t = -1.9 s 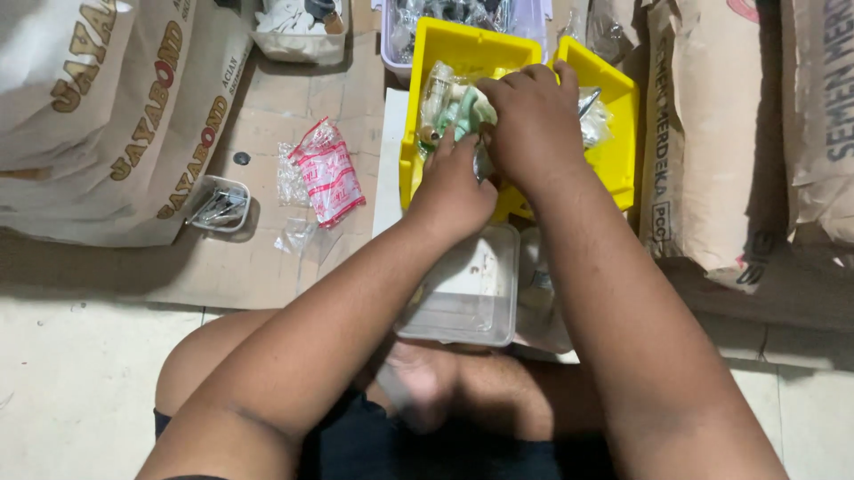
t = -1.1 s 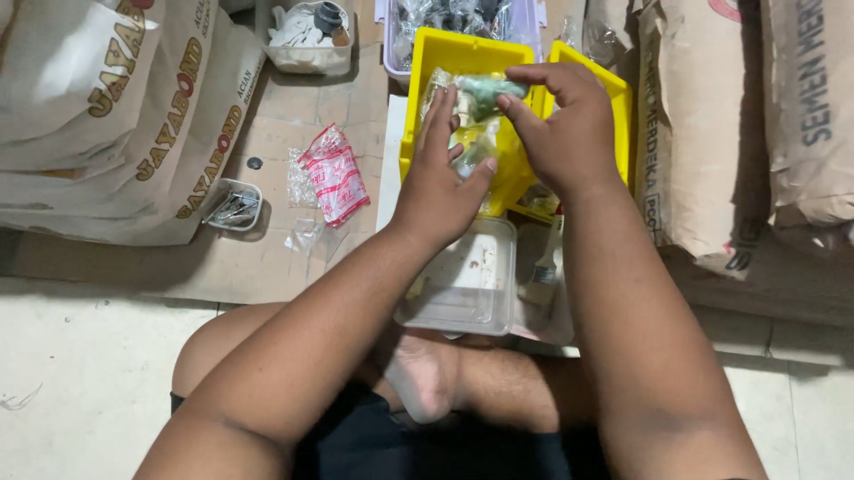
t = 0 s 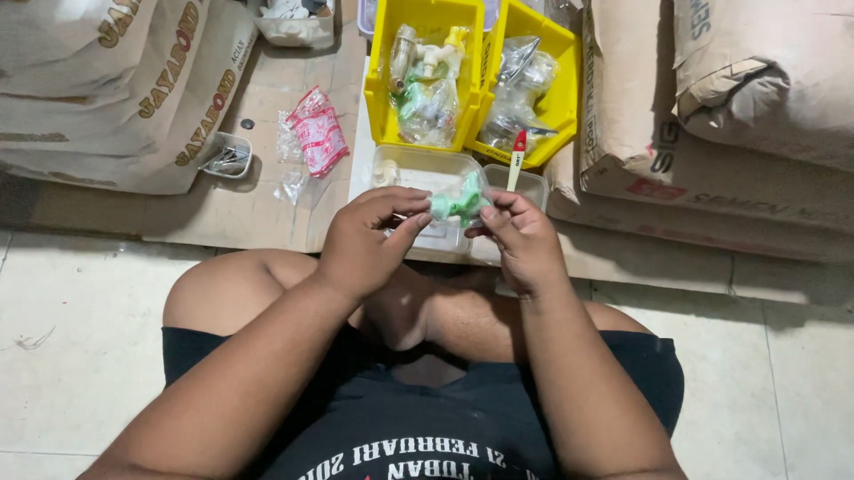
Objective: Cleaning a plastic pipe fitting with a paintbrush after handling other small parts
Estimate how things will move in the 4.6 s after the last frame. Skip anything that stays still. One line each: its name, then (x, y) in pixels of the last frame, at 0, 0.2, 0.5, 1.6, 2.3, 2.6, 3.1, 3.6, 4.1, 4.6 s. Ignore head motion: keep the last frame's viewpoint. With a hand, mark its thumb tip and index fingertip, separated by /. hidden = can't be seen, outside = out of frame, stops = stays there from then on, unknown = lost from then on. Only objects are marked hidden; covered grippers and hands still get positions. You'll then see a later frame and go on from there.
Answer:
mint green plastic faucet body: (458, 205) (464, 212) (466, 211) (511, 174) (509, 180) (515, 175) (467, 204) (455, 214) (458, 201) (456, 202)
clear plastic bag: (464, 199) (465, 207) (466, 204) (498, 181) (490, 191) (486, 191) (473, 199) (472, 203) (475, 198) (476, 195)
dark green faucet handle: (464, 207) (468, 212) (472, 209) (518, 176) (513, 184) (520, 181) (476, 211) (468, 217) (465, 218) (458, 211)
left hand: (427, 214)/(428, 199) (429, 224)/(431, 215) (426, 218)/(425, 216) (414, 212)/(427, 211) (435, 219)/(430, 211) (432, 216)/(433, 202) (459, 217)/(454, 190) (463, 228)/(460, 198) (473, 209)/(470, 176) (449, 193)/(454, 185)
right hand: (487, 210)/(487, 193) (488, 212)/(487, 194) (487, 211)/(487, 195) (539, 181)/(543, 173) (534, 183)/(541, 174) (542, 181)/(548, 172) (502, 203)/(508, 194) (495, 200)/(501, 191) (495, 211)/(495, 216) (483, 207)/(506, 176)

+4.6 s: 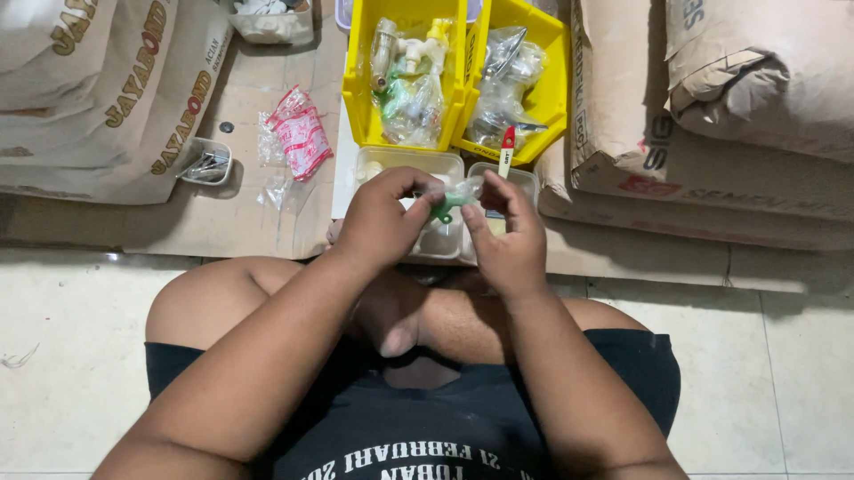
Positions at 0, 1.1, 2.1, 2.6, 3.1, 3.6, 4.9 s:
mint green plastic faucet body: (440, 203) hidden (439, 202) (412, 174) (420, 173) (426, 172) (440, 183)
clear plastic bag: (460, 195) (443, 188) (448, 163) (374, 143) (376, 153) (379, 152) (368, 153)
dark green faucet handle: (443, 212) hidden (442, 199) (393, 162) (399, 164) (402, 163) (382, 162)
left hand: (433, 194)/(438, 186) (439, 195)/(433, 187) (430, 176)/(437, 164) (376, 156)/(385, 142) (379, 158)/(380, 156) (378, 156)/(384, 146) (344, 127)/(338, 158)
right hand: (468, 207)/(490, 175) (452, 196)/(454, 192) (454, 183)/(460, 183) (431, 217)/(441, 203) (440, 207)/(452, 194) (444, 206)/(446, 205) (473, 191)/(473, 201)

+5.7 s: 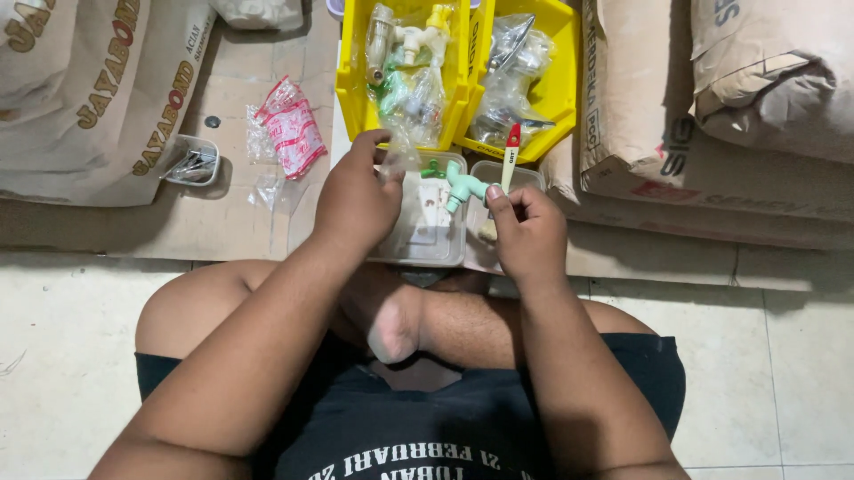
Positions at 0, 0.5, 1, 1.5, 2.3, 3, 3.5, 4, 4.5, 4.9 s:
mint green plastic faucet body: (464, 187) (463, 191) (442, 182) (422, 170) (429, 195) (441, 193) (438, 182) (438, 188) (444, 197) (445, 201)
paintbrush with red-tipped cream handle: (507, 173) (507, 173) (507, 187) (543, 230) (519, 306) (593, 306) (570, 298) (590, 288) (591, 275) (616, 267)
left hand: (400, 175)/(386, 138) (439, 213)/(453, 159) (426, 199)/(416, 186) (409, 194)/(403, 178) (431, 209)/(429, 174) (415, 201)/(420, 177) (422, 202)/(424, 184) (423, 207)/(426, 190) (437, 222)/(435, 182) (430, 231)/(438, 196)
right hand: (494, 185)/(497, 208) (505, 191)/(498, 202) (482, 210)/(515, 175) (517, 195)/(525, 200) (486, 250)/(504, 257) (526, 244)/(532, 253) (504, 244)/(504, 261) (516, 236)/(519, 253) (520, 229)/(530, 234) (546, 223)/(556, 232)

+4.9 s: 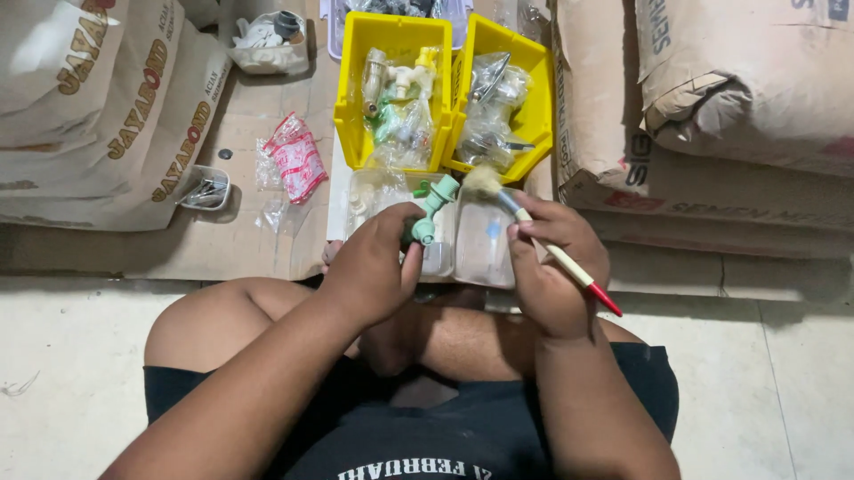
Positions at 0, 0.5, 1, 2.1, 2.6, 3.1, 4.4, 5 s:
mint green plastic faucet body: (428, 213) (423, 210) (413, 201) (431, 228) (425, 218) (417, 212) stops
paintbrush with red-tipped cream handle: (539, 236) (528, 245) (525, 254) (526, 231) (541, 228) (548, 230) (537, 237) (518, 252)
left hand: (416, 241)/(422, 209) (415, 242)/(398, 213) (416, 205)/(414, 199) (417, 242)/(426, 220) (427, 225)/(425, 206) (419, 215)/(422, 194) (433, 217)/(424, 205) (419, 209)/(413, 211)
right hand: (513, 226)/(522, 233) (498, 231)/(505, 240) (491, 240)/(498, 250) (497, 222)/(506, 230) (506, 229)/(532, 234) (513, 236)/(543, 237) (500, 226)/(519, 241) (482, 238)/(498, 253)

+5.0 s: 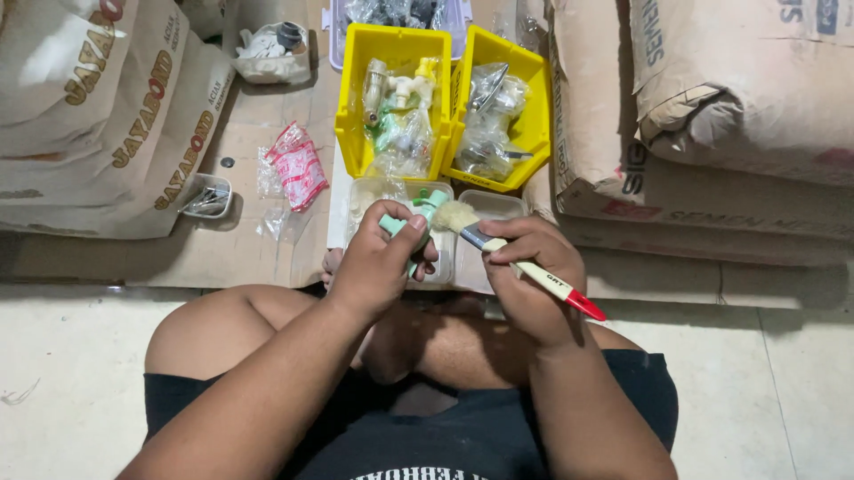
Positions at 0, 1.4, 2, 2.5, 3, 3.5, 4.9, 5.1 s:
mint green plastic faucet body: (418, 220) (421, 225) (422, 219) (415, 214) (418, 210) (433, 211) (404, 231) (405, 227)
paintbrush with red-tipped cream handle: (519, 261) (506, 272) (505, 274) (502, 283) (514, 274) (519, 275) (493, 251) (502, 263)
left hand: (422, 218)/(415, 220) (407, 197)/(424, 220) (407, 195)/(425, 221) (389, 191)/(408, 213) (389, 187)/(408, 207) (409, 188)/(425, 208) (386, 208)/(404, 229) (387, 205)/(407, 224)
right hand: (483, 247)/(499, 262) (465, 267)/(484, 278) (473, 264)/(486, 281) (471, 268)/(480, 291) (480, 264)/(496, 279) (481, 261)/(497, 278) (467, 238)/(470, 256) (464, 256)/(480, 267)

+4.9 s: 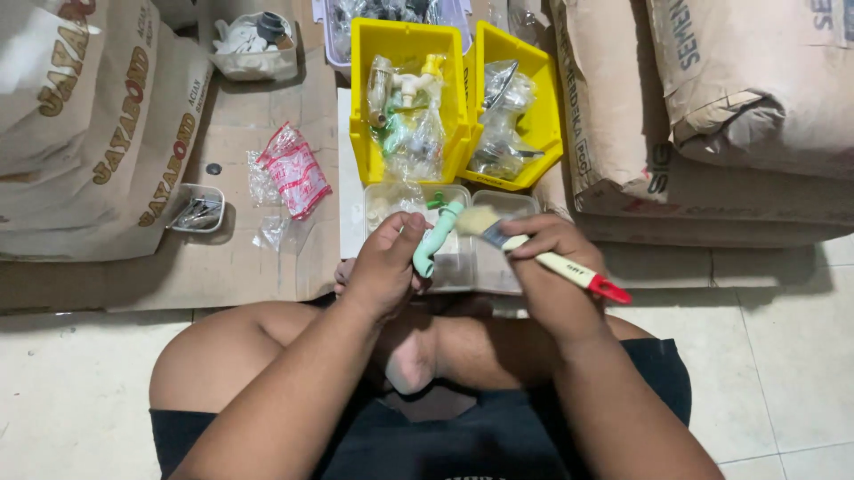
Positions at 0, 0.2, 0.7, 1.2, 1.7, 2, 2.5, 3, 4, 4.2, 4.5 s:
mint green plastic faucet body: (435, 237) (435, 232) (437, 251) (432, 244) (434, 249) (430, 261) (440, 236) stops
paintbrush with red-tipped cream handle: (542, 256) (557, 270) (546, 268) (529, 302) (533, 278) (521, 290) (550, 273) (521, 287) (530, 289) (543, 287) (543, 265)
left hand: (419, 215)/(432, 234) (418, 211)/(434, 229) (427, 220)/(438, 238) (412, 223)/(429, 238) (416, 225)/(435, 241) (427, 228)/(435, 251) (434, 232)/(430, 232) (437, 254)/(432, 234) (433, 256)/(438, 221) (438, 253)/(442, 221) (437, 253)/(446, 217)
right hand: (511, 244)/(519, 263) (514, 264)/(535, 275) (518, 250)/(520, 270) (496, 284)/(503, 314) (498, 269)/(502, 282) (489, 277)/(493, 297) (525, 255)/(522, 279) (501, 275)/(499, 289) (506, 264)/(504, 288) (514, 266)/(512, 285) (518, 244)/(514, 266)

